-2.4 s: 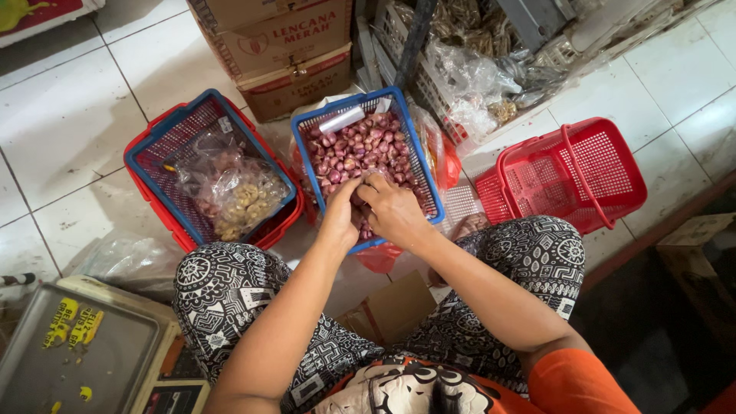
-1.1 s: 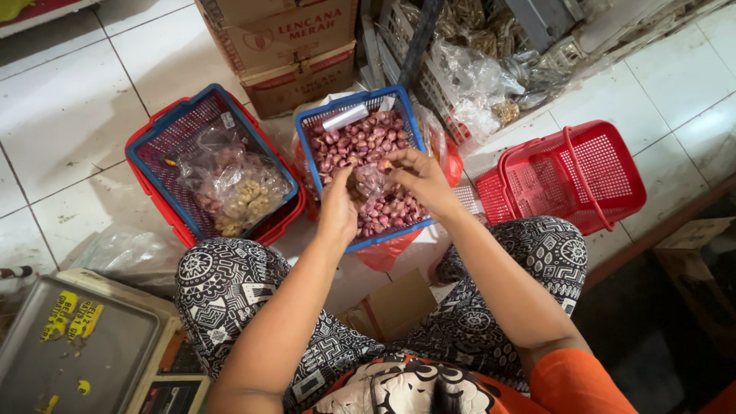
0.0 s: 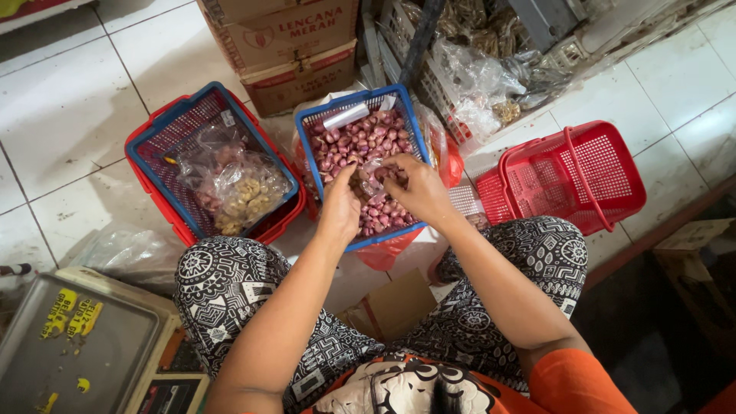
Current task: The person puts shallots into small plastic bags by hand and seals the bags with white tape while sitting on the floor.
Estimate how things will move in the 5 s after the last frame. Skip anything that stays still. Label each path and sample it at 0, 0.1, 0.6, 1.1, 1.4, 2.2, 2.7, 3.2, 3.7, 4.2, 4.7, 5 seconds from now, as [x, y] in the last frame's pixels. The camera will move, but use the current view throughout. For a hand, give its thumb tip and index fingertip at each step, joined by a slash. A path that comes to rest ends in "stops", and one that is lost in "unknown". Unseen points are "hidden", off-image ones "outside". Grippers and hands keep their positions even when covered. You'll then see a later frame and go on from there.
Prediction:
small clear plastic bag of shallots: [370, 181] [370, 182] [376, 179] [377, 175] [392, 164] [393, 158] [390, 157] [391, 156] [389, 157] [366, 181] [351, 163] [351, 171]
left hand: [349, 166]/[358, 172] [349, 166]/[360, 173] [350, 163]/[358, 165] [351, 164]/[362, 160] [358, 164]/[354, 149] [366, 172]/[366, 154] [363, 171]/[362, 153] [364, 168]/[365, 159] [367, 169]/[362, 152] [357, 170]/[351, 169] [345, 162]/[343, 160] [340, 161]/[336, 156]
right hand: [385, 181]/[385, 162] [386, 179]/[385, 162] [389, 196]/[388, 154] [396, 181]/[391, 171] [408, 155]/[398, 158] [428, 147]/[425, 138] [428, 146]/[427, 134] [428, 146]/[425, 135] [423, 146]/[421, 132] [380, 185]/[373, 173] [390, 180]/[392, 171] [391, 203]/[398, 181]

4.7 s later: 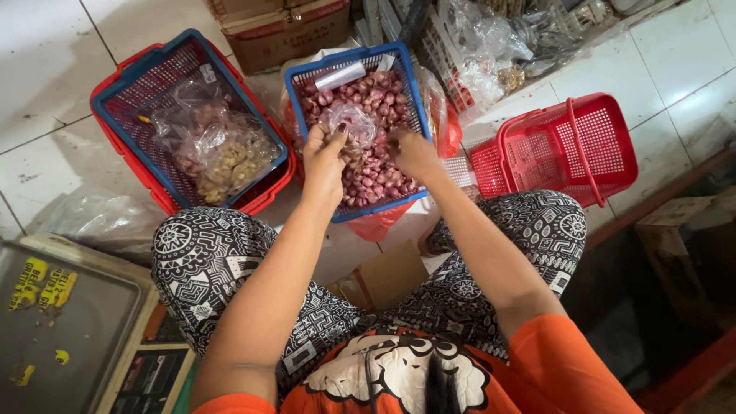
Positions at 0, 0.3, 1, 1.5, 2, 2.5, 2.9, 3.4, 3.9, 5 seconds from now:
small clear plastic bag of shallots: [350, 132] [350, 141] [342, 135] [339, 133] [340, 138] [338, 138] [356, 141] [385, 158] stops
left hand: [344, 131]/[341, 128] [338, 129]/[333, 123] [331, 131]/[327, 129] [329, 126]/[325, 134] [327, 133]/[322, 137] [326, 133]/[320, 137] [345, 137]/[341, 135] [373, 148]/[374, 143] [378, 150]/[378, 146] [380, 150]/[378, 149]
right hand: [389, 151]/[391, 142] [387, 175]/[395, 152] [392, 164]/[389, 161] [389, 140]/[391, 137] [374, 151]/[369, 135] [373, 147]/[381, 136] [394, 125]/[389, 118] [411, 156]/[402, 146] [408, 157]/[400, 141] [431, 143]/[428, 120]

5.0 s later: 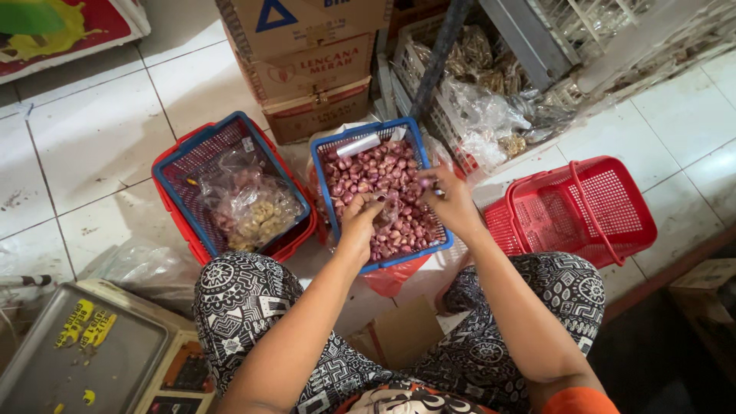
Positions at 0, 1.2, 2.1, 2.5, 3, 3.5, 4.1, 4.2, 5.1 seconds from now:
small clear plastic bag of shallots: [390, 208] [390, 213] [392, 186] [391, 187] [395, 202] [279, 172] [244, 184] [235, 175] [235, 175]
left hand: [381, 202]/[379, 201] [398, 206]/[397, 203] [385, 204]/[387, 195] [387, 205]/[391, 205] [396, 216]/[382, 209] [393, 221]/[390, 221] [403, 218]/[402, 205] [404, 232]/[406, 223] [404, 266]/[393, 251]
right hand: [424, 195]/[420, 175] [404, 214]/[398, 195] [439, 174]/[442, 147] [395, 200]/[386, 197] [414, 193]/[401, 201] [305, 150]/[296, 157] [277, 149]/[274, 153] [306, 142]/[305, 138] [383, 131]/[381, 120]

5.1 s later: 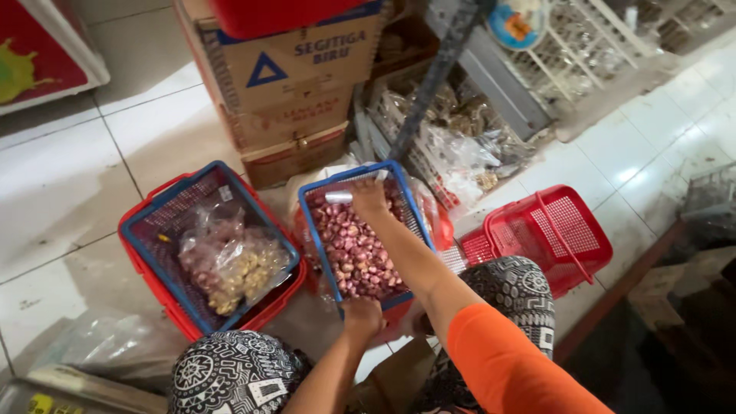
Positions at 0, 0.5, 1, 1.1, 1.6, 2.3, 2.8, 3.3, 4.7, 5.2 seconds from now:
small clear plastic bag: [368, 184] [359, 206] [361, 205] [349, 195] [340, 197] [339, 176] [346, 186] [353, 195] [368, 213] [359, 205]
white roll: [340, 197] [358, 234] [351, 249] stops
left hand: [385, 321]/[373, 306] [382, 257]/[367, 239] [350, 213]/[346, 208] [345, 204]/[344, 203] [313, 198]/[316, 202] [278, 196]/[278, 199] [279, 198]/[276, 202] [349, 214]/[346, 210] [361, 225]/[351, 210] [351, 215]/[349, 209]
right hand: [353, 192]/[350, 182] [360, 211]/[371, 204] [365, 203]/[362, 198] [364, 210]/[359, 200] [375, 199]/[371, 196] [411, 171]/[406, 159] [415, 166]/[412, 169] [376, 197]/[378, 197] [376, 199]/[377, 194] [366, 208]/[367, 198]

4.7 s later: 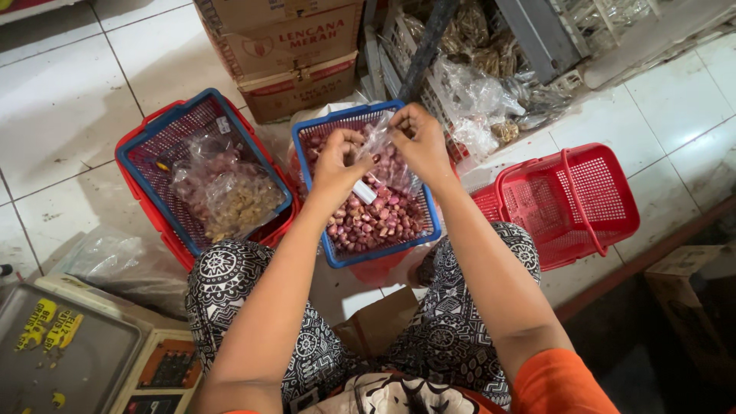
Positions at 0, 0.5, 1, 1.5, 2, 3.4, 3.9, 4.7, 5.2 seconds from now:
small clear plastic bag: [381, 147] [370, 137] [375, 130] [375, 127] [357, 132] [315, 110] [302, 105] [314, 116] [356, 120]
white roll: [362, 191] [362, 191] [362, 191] [362, 191] [362, 191] [372, 126] [369, 133] [369, 133] hidden
left hand: [371, 160]/[361, 142] [361, 147]/[359, 140] [361, 146]/[362, 141] [361, 146]/[359, 147] [356, 143]/[355, 144] [315, 121]/[308, 113] [309, 118]/[300, 106] [315, 130]/[300, 121] [386, 161]/[382, 139]
right hand: [391, 132]/[393, 126] [378, 142]/[381, 130] [380, 146]/[387, 134] [387, 136]/[395, 131] [368, 146]/[369, 141] [374, 158]/[379, 128] [340, 172]/[336, 146] [384, 162]/[382, 149] [401, 139]/[387, 142]

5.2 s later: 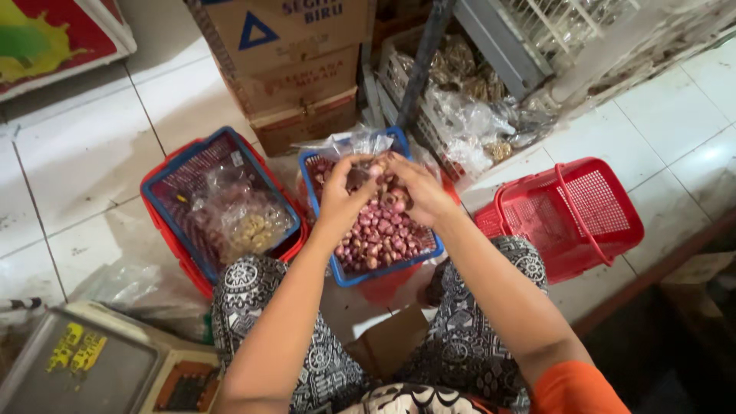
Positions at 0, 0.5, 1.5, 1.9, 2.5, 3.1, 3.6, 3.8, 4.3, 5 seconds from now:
small clear plastic bag: [348, 146] [348, 148] [341, 153] [338, 149] [354, 156] [349, 164] [344, 169] [347, 170] [362, 185] [366, 187]
left hand: [377, 180]/[373, 161] [359, 170]/[357, 162] [364, 174]/[361, 164] [357, 172]/[355, 168] [341, 166]/[352, 172] [342, 169]/[350, 170] [371, 188]/[363, 167] [372, 184]/[364, 161] [369, 177]/[367, 168] [366, 178]/[361, 170]
right hand: [390, 160]/[378, 164] [378, 171]/[368, 155] [371, 180]/[368, 162] [369, 177]/[366, 165] [376, 180]/[365, 163] [385, 173]/[369, 158] [396, 181]/[386, 144] [388, 177]/[384, 149] [380, 174]/[382, 155] [378, 173]/[372, 161]

